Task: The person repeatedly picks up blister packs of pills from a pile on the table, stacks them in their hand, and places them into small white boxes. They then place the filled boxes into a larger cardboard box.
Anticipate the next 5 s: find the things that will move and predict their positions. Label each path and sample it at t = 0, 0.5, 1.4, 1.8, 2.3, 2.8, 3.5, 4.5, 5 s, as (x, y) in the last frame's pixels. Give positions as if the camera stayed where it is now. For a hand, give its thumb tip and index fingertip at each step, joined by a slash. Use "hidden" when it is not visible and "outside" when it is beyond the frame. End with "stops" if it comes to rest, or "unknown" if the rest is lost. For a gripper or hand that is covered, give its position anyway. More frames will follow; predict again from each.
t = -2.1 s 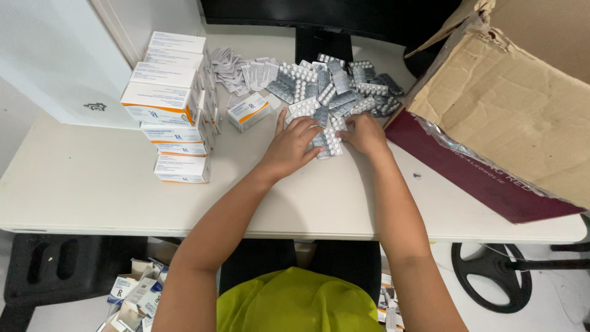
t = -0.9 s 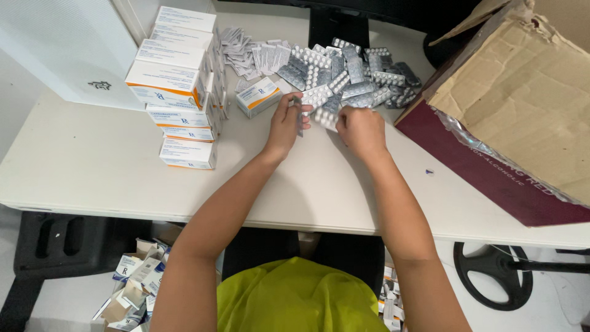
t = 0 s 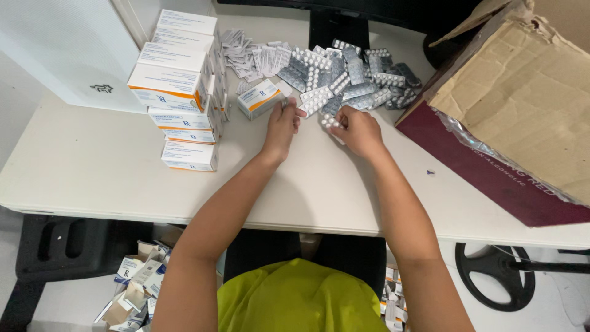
stack of silver blister packs: (286, 106) (277, 104) (282, 104) (303, 116) (304, 118) (317, 133) (293, 119) (291, 116) (310, 124)
blister pack of white pills: (331, 122) (293, 118) hidden hidden hidden hidden hidden hidden hidden
silver blister pack: (332, 106) (332, 106) (324, 111) (312, 133) hidden hidden hidden hidden hidden
silver blister pack: (360, 103) (360, 103) (360, 103) (360, 103) (360, 103) (360, 103) (329, 117) hidden hidden
left hand: (293, 102)/(296, 101) (279, 96)/(282, 96) (300, 104)/(297, 110) (316, 114)/(314, 105) (311, 112)/(314, 113) (317, 116)/(328, 129) (299, 102)/(298, 111) (297, 101)/(299, 107) (319, 112)/(319, 115)
right hand: (330, 131)/(340, 123) (302, 138)/(300, 121) (333, 113)/(332, 101) (313, 122)/(310, 116) (313, 148)/(315, 96) (311, 156)/(307, 109) (324, 131)/(340, 124) (356, 115)/(348, 107) (320, 113)/(316, 108)

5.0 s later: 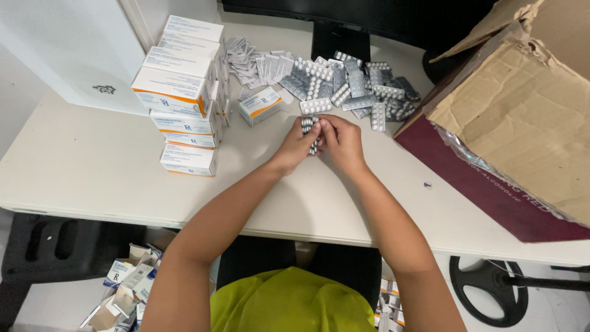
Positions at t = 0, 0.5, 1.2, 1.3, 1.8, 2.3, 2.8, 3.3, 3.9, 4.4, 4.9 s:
stack of silver blister packs: (312, 134) (299, 129) (293, 123) (292, 122) (286, 120) (299, 129) (316, 144) (295, 125) stops
silver blister pack: (359, 103) (359, 103) (327, 115) (327, 122) (331, 130) hidden hidden hidden hidden hidden hidden
silver blister pack: hidden hidden (364, 108) (364, 108) (364, 108) (364, 108) (364, 108) (360, 106) (338, 113) hidden hidden
blister pack of white pills: (315, 106) (315, 106) (315, 106) (315, 106) (315, 106) (315, 106) (315, 106) (315, 106) (315, 106) (315, 106) (316, 123)
left hand: (321, 123)/(320, 126) (309, 116)/(307, 120) (305, 118)/(303, 112) (304, 117)/(302, 112) (296, 112)/(292, 110) (309, 122)/(310, 125) (326, 136)/(330, 139) (306, 112)/(306, 116) (304, 109)/(304, 110) (302, 110)/(303, 111) (305, 115)/(296, 101)
right hand: (322, 124)/(318, 119) (366, 128)/(373, 116) (317, 134)/(313, 123) (327, 129)/(328, 114) (333, 139)/(333, 125) (307, 156)/(316, 111) (307, 170)/(318, 106) (338, 131)/(354, 112) (345, 128)/(344, 116) (309, 142)/(306, 121) (326, 133)/(331, 125)

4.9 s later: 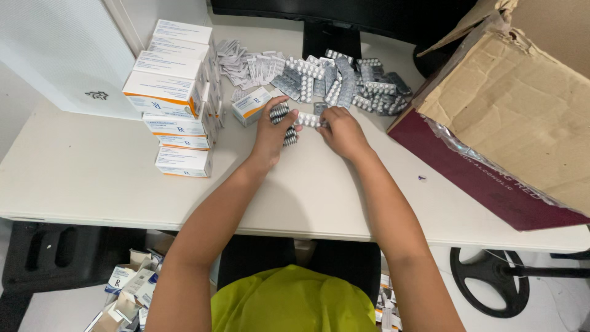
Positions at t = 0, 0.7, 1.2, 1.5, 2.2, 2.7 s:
right hand: (319, 130)/(324, 122) (299, 136)/(301, 129) (304, 131)/(304, 128) stops

